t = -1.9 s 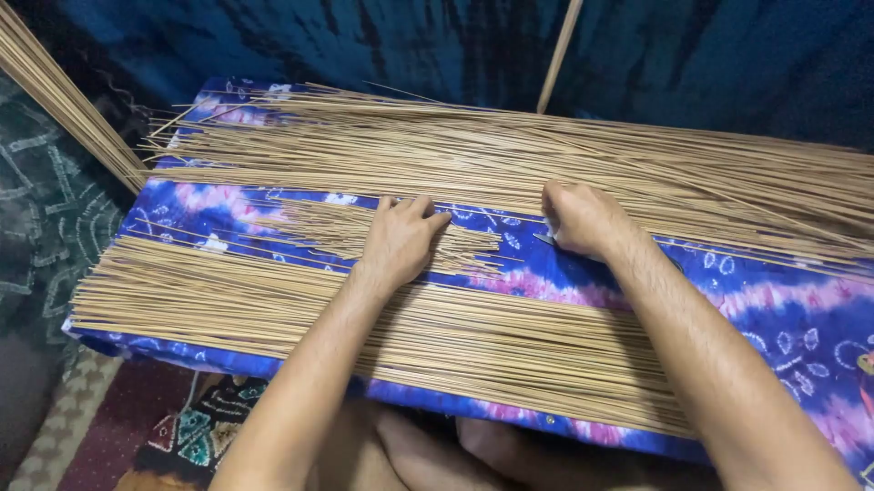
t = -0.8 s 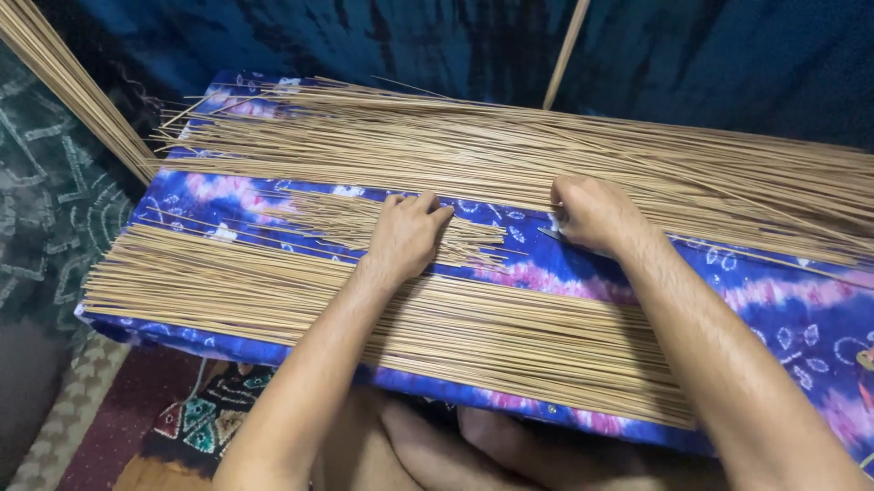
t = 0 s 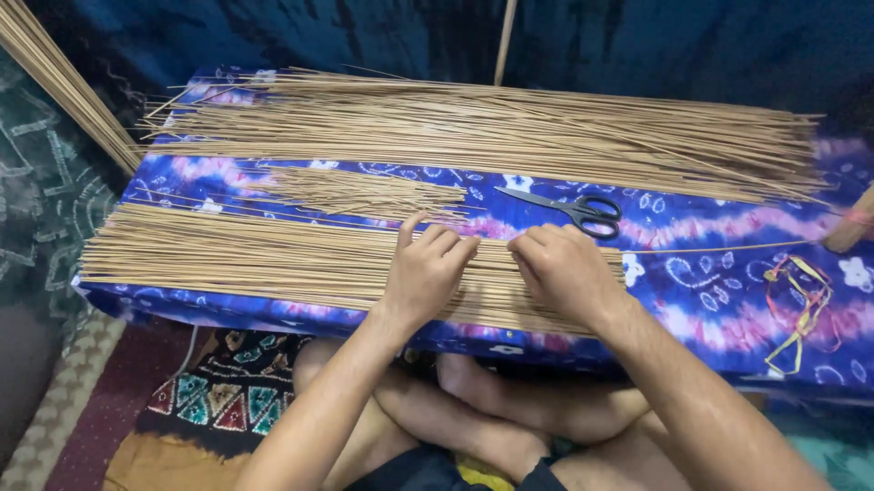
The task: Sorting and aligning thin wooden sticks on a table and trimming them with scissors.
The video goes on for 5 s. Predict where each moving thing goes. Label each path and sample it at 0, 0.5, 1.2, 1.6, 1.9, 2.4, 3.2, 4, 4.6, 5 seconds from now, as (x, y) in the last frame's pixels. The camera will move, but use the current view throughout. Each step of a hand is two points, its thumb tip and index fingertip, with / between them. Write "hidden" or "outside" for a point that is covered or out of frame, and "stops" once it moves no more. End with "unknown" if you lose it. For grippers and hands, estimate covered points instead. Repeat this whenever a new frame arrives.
long thin wooden stick: (478, 240) (432, 247) (402, 267) (367, 259) (370, 255) (385, 228) (397, 213) (398, 212) (379, 228) (366, 261)
left hand: (472, 248)/(476, 242) (423, 261)/(432, 252) (475, 272)/(476, 273) (455, 264)/(457, 264) (510, 274)/(511, 278) (526, 242)/(528, 250) (513, 230)/(510, 224) (506, 235)/(503, 229) (494, 256)/(510, 248) (515, 275)/(515, 276)
right hand: (517, 254)/(521, 255) (581, 276)/(582, 274) (562, 285)/(562, 283) (580, 283)/(582, 286) (556, 286)/(553, 284) (632, 268)/(624, 265) (621, 244)/(617, 234) (617, 245)/(613, 237) (639, 268)/(636, 259) (643, 282)/(651, 261)

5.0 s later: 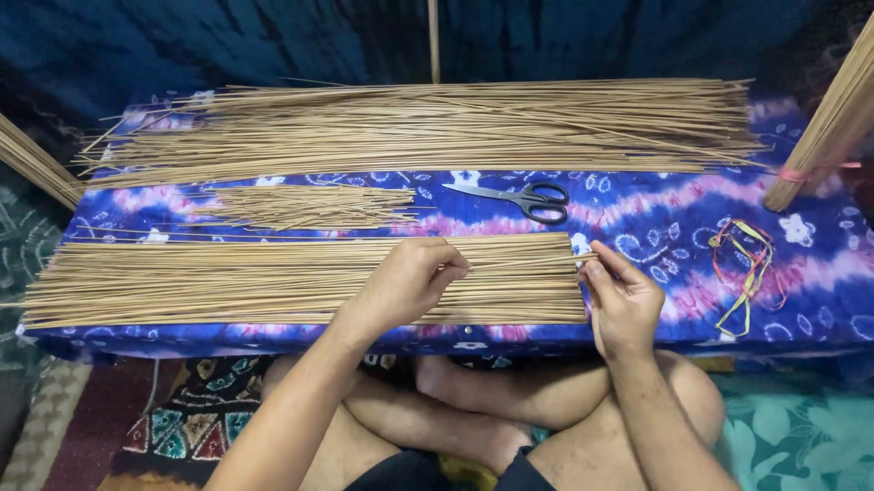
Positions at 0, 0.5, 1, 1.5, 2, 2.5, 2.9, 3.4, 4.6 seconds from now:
long thin wooden stick: (314, 278) (314, 288) (305, 289) (307, 289) (348, 284) (403, 285) (447, 291) (504, 296) (516, 314)
left hand: (460, 275)/(460, 276) (458, 283)/(462, 284) (461, 286)/(461, 290) (481, 291)/(475, 295) (441, 276)/(438, 282) (426, 285)/(422, 288) (470, 291)/(462, 299) (433, 286)/(426, 290) (459, 306)/(453, 291)
right hand: (591, 267)/(597, 246) (592, 274)/(599, 249) (588, 271)/(601, 237) (513, 294)/(508, 295) (527, 290)/(530, 290) (541, 295)/(534, 296) (496, 308)/(490, 304) (508, 312)/(506, 300) (506, 325)/(492, 313)

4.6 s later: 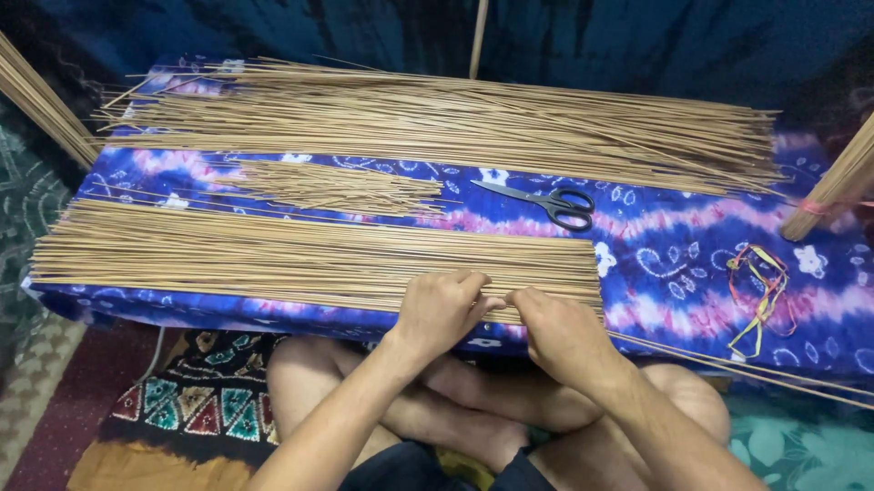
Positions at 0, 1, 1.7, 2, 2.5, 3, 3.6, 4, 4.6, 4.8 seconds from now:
black-handled scissors: (544, 202) (544, 202) (545, 203) (545, 199) (537, 208) (481, 243) (470, 245) stops
long thin wooden stick: (546, 314) (498, 299) (447, 277) (444, 276) (446, 280) (445, 283) stops
left hand: (490, 300)/(485, 285) (434, 235)/(439, 221) (432, 249)/(430, 240) (432, 253)/(431, 242) (434, 255)/(434, 243) (435, 258)/(436, 248) (434, 265)/(439, 250) stops
right hand: (533, 324)/(521, 311) (517, 310)/(496, 303) (571, 214)/(572, 207) (580, 215)/(576, 200) (565, 226)/(567, 211) (489, 282)/(528, 259) (489, 274)/(525, 258) (491, 276)/(525, 257) (489, 282)/(527, 260) (484, 284)/(525, 261)

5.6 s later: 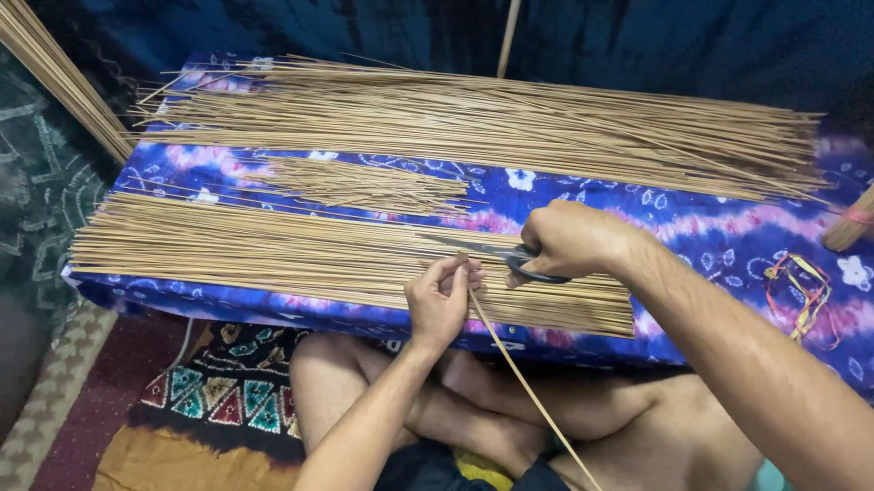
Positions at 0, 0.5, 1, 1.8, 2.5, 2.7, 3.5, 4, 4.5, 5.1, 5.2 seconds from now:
black-handled scissors: (504, 254) (573, 209) (568, 211) (575, 208) stops
long thin wooden stick: (527, 386) (525, 381) (538, 360) (605, 289) (626, 294) (519, 272) (404, 259) (351, 246) (362, 235) hidden hidden
left hand: (463, 267)/(469, 258) (459, 265)/(462, 254) (467, 247)/(467, 236) (326, 203)/(322, 197) (484, 273)/(482, 273) (430, 261)/(431, 263) (427, 260)/(433, 259) (481, 265)/(479, 264) (487, 253)/(485, 251) (485, 275)/(481, 272) (483, 277)/(481, 271)
right hand: (512, 285)/(546, 269) (597, 225)/(609, 217) (586, 226)/(588, 208) (543, 276)/(542, 290) (546, 285)/(534, 282) (584, 281)/(576, 283) (584, 280)/(588, 285) (597, 281)/(588, 277) (630, 276)/(631, 266) (628, 299)/(627, 285) (628, 300)/(627, 286)

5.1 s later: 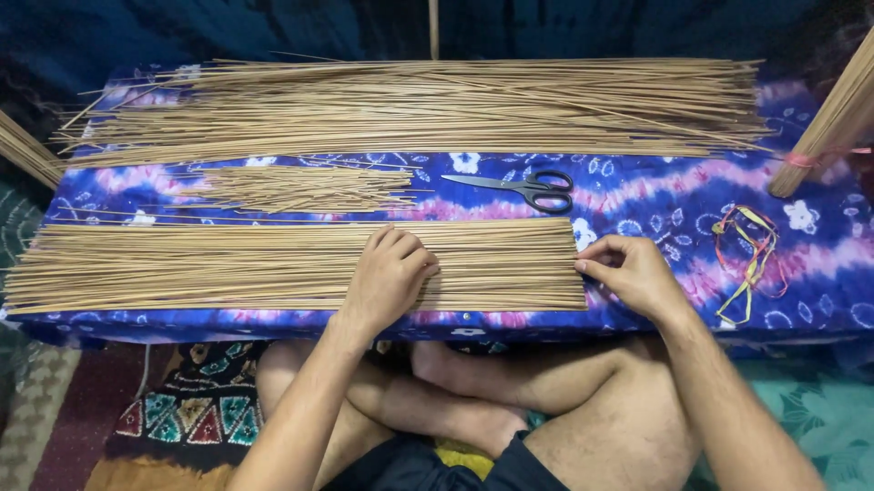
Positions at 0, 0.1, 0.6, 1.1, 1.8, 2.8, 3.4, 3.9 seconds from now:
left hand: (435, 268)/(431, 266) (434, 271)/(430, 264) (434, 271)/(431, 264) (437, 303)/(421, 250) stops
right hand: (582, 274)/(580, 259) (583, 274)/(581, 261) (581, 278)/(580, 266) (538, 321)/(580, 251) (546, 320)/(593, 257) (551, 340)/(601, 276) (549, 346)/(604, 282) (547, 342)/(595, 279)

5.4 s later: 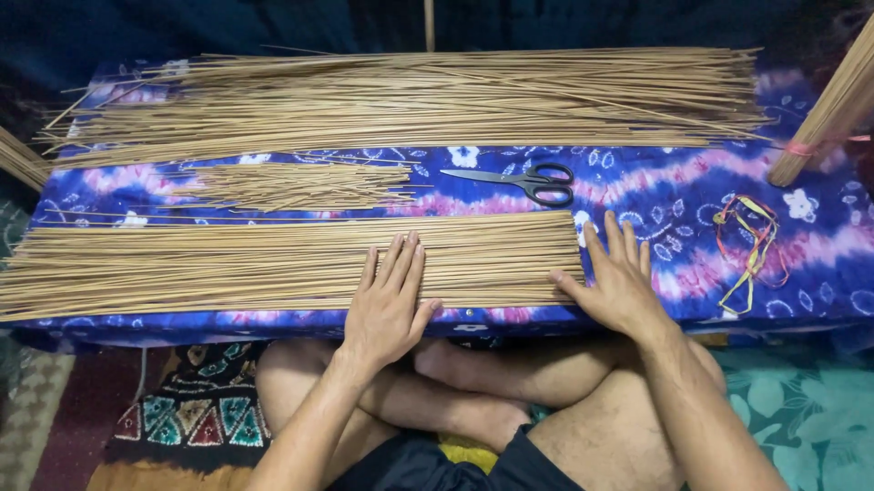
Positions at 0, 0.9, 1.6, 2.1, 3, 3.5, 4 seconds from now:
left hand: (441, 300)/(421, 247) (442, 300)/(422, 247) (444, 298)/(423, 244) (351, 172)/(351, 154) (361, 161)/(355, 155) (374, 168)/(372, 166) (376, 170)/(375, 169)
right hand: (552, 275)/(590, 229) (548, 255)/(579, 211) (558, 248)/(588, 203) (506, 187)/(504, 157) (410, 144)/(409, 141) (407, 115)/(407, 112) (427, 130)/(427, 128)

